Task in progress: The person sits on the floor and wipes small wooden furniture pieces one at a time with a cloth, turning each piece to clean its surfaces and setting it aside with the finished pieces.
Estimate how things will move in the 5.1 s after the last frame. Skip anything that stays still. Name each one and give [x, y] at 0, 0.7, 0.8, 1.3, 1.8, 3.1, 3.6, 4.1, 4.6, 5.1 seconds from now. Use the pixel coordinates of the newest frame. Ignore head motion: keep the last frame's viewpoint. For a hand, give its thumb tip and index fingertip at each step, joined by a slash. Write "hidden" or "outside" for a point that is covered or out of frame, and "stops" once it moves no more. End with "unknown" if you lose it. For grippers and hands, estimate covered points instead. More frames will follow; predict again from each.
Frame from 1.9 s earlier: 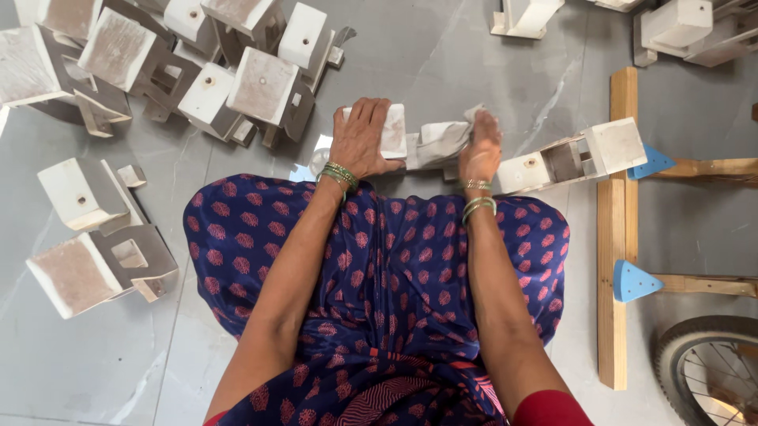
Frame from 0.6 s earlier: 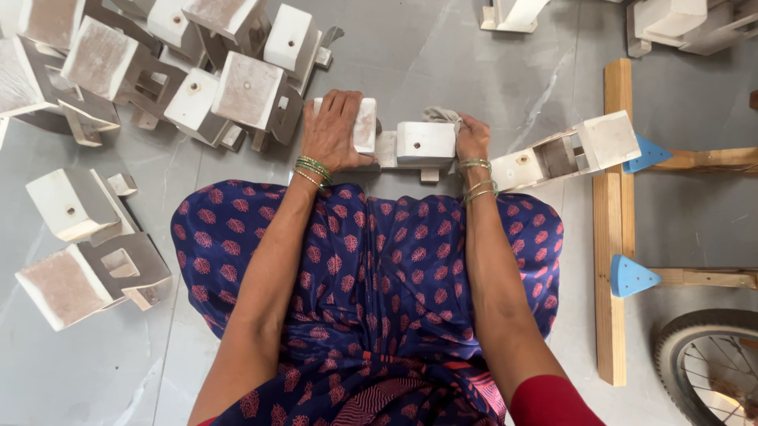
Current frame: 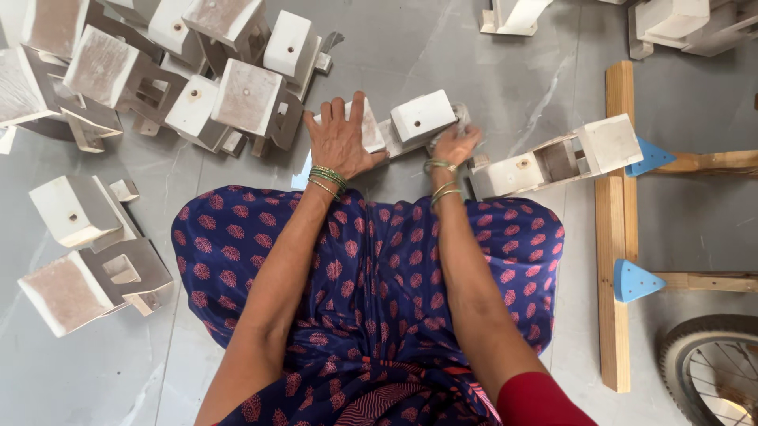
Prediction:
white and brown wooden toy vehicle: [390, 130] [387, 129] [387, 128] [387, 130] [387, 129] [396, 137] [415, 137] [418, 138] [412, 138] [407, 128]
grey wiping cloth: [459, 121] [419, 142] [443, 132] [415, 149] [400, 166] [426, 105] [344, 123] [355, 128] [382, 127] [401, 160]
left hand: [388, 155]/[358, 93] [389, 153]/[358, 94] [387, 154]/[358, 94] [388, 151]/[358, 93] [389, 155]/[352, 91] [373, 176]/[334, 94] [365, 167]/[346, 116] [370, 162]/[344, 115] [372, 165]/[341, 107] [384, 169]/[341, 112]
right hand: [459, 110]/[474, 109] [413, 126]/[426, 130] [431, 119]/[444, 123] [411, 132]/[425, 134] [397, 154]/[411, 143] [444, 131]/[436, 107] [366, 158]/[349, 127] [377, 155]/[362, 121] [397, 144]/[389, 113] [417, 153]/[421, 130]

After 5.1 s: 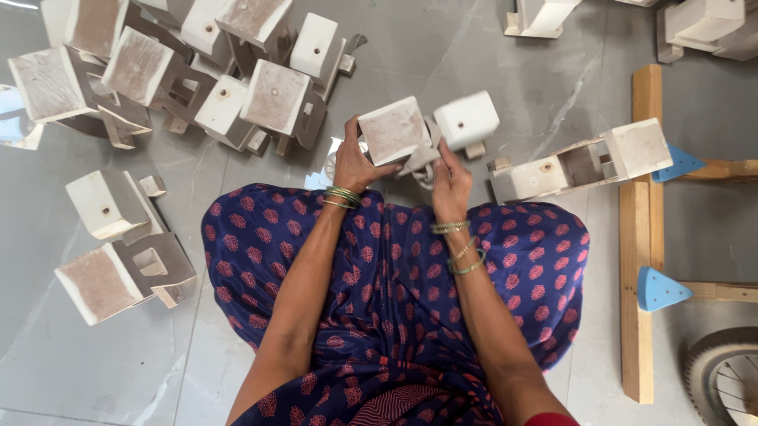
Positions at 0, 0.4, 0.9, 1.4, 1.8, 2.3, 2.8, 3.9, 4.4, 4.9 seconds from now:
white and brown wooden toy vehicle: [429, 130] [413, 97] [410, 98] [408, 98] [405, 95] [401, 97] [404, 96] [404, 99] [404, 99] [410, 95]
grey wiping cloth: [420, 162] [450, 110] [438, 99] [423, 150] [339, 115] [359, 147] [359, 154] [363, 152] [369, 109] [375, 175]
left hand: [403, 170]/[361, 113] [409, 166]/[386, 118] [399, 159]/[390, 120] [396, 177]/[386, 147] [359, 128]/[346, 118] [368, 139]/[359, 138] [363, 145]/[358, 141] [365, 142]/[365, 148] [380, 119]/[379, 110] [375, 173]/[376, 174]
right hand: [437, 155]/[442, 132] [452, 111]/[460, 90] [443, 107]/[442, 84] [426, 172]/[431, 146] [407, 108]/[415, 86] [403, 111]/[408, 92] [404, 110]/[411, 93] [405, 115]/[412, 97] [405, 112]/[413, 95] [432, 106]/[443, 87]

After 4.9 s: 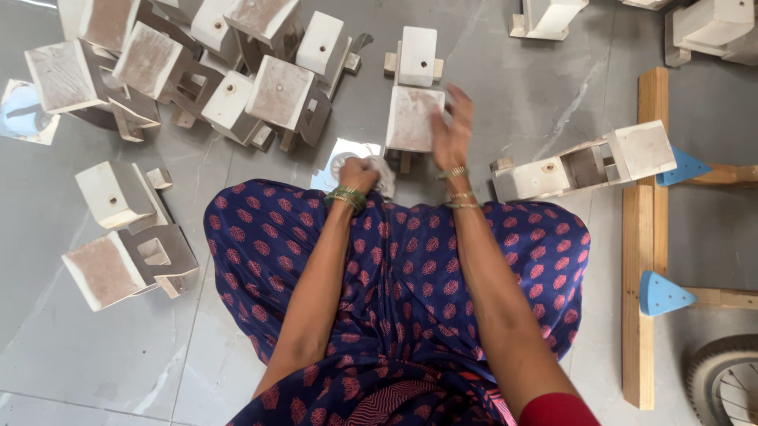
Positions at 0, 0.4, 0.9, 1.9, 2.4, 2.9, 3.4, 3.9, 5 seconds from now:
white and brown wooden toy vehicle: [415, 95] [415, 93] [410, 78] stops
grey wiping cloth: [379, 174] [422, 184] [436, 149] [438, 145] [439, 144] hidden hidden hidden hidden
left hand: [378, 172]/[380, 173] [410, 168]/[414, 169] [429, 111]/[424, 76] [430, 107]/[423, 71] [431, 106]/[425, 68] [434, 104]/[426, 65] [436, 103]/[428, 62] stops
right hand: [436, 105]/[447, 86] [417, 177]/[416, 167] [432, 128]/[437, 117] [417, 159]/[410, 138] [445, 135]/[452, 116] [414, 147]/[425, 118] [410, 151]/[433, 113] [411, 154]/[434, 115] [393, 151]/[411, 114]

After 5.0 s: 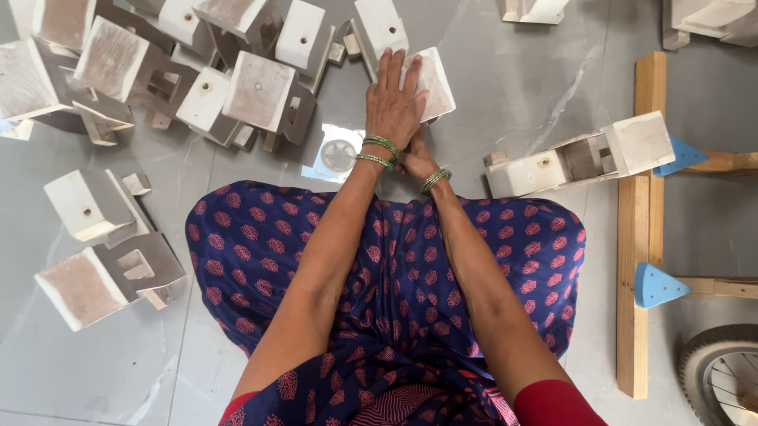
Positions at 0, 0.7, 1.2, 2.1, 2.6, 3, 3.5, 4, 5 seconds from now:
white and brown wooden toy vehicle: [400, 65] [400, 64] [401, 65] [418, 93] [424, 110] [430, 110] [427, 123] [440, 119] [444, 116]
grey wiping cloth: hidden hidden hidden [454, 87] [461, 112] [467, 102] [466, 97] [401, 119] [406, 108]
left hand: [428, 91]/[420, 46] [429, 90]/[420, 45] [428, 90]/[420, 45] [442, 105]/[429, 78] [464, 130]/[437, 98] [451, 135]/[428, 96] [383, 145]/[356, 88] [389, 152]/[370, 106] [393, 155]/[373, 107]
right hand: [383, 145]/[400, 105] [381, 146]/[402, 104] [388, 143]/[407, 101] [436, 121]/[455, 89] [457, 149]/[467, 118] [489, 127]/[478, 98] [464, 110]/[478, 84] [396, 133]/[398, 103] [405, 119]/[407, 86]

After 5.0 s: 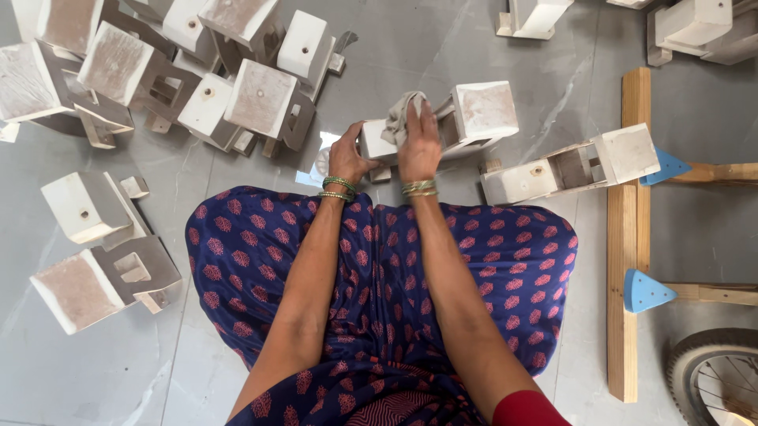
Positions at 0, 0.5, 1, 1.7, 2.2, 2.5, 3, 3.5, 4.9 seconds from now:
white and brown wooden toy vehicle: [439, 125] [439, 104] [436, 98] [436, 96] [437, 99] [437, 96] [438, 98] [438, 98] [441, 104]
grey wiping cloth: [403, 117] [422, 146] [413, 168] [428, 157] [415, 174] [408, 163] [429, 147] [411, 159] [343, 129]
left hand: [389, 162]/[370, 115] [401, 158]/[370, 117] [371, 156]/[373, 108] [378, 154]/[387, 113] [386, 154]/[387, 113] [394, 153]/[388, 113] [396, 152]/[390, 113] [393, 153]/[387, 115] [354, 145]/[348, 149]
right hand: [402, 128]/[404, 96] [430, 142]/[444, 130] [417, 156]/[432, 145] [433, 160]/[432, 131] [424, 180]/[425, 160] [401, 173]/[406, 164] [439, 132]/[440, 126] [407, 172]/[410, 168] [414, 151]/[415, 141]

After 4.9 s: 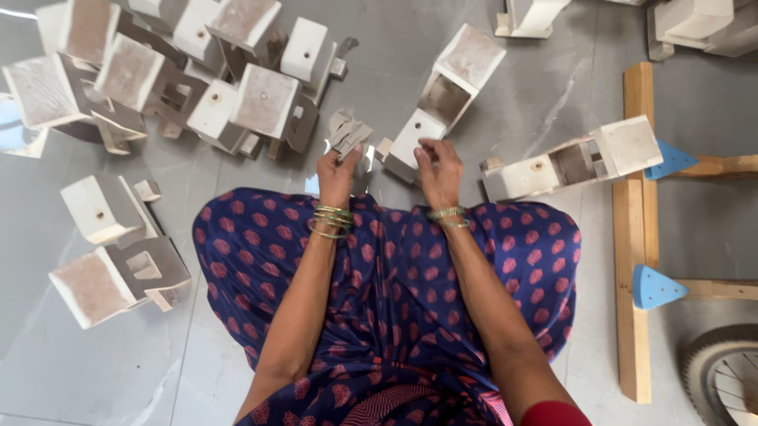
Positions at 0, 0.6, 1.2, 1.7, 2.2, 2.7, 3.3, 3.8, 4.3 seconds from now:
grey wiping cloth: [347, 133] [397, 151] [412, 116] [370, 161] [398, 131] [363, 124] [358, 133] [362, 149] [378, 179]
left hand: [357, 147]/[353, 152] [372, 153]/[355, 121] [415, 116]/[413, 105] [367, 137]/[365, 147] [395, 143]/[402, 134] [363, 136]/[361, 105] [361, 142]/[358, 126] [385, 158]/[371, 155] [377, 156]/[371, 166]
right hand: [416, 151]/[417, 142] [427, 148]/[412, 142] [410, 139]/[424, 110] [415, 133]/[421, 105] stops

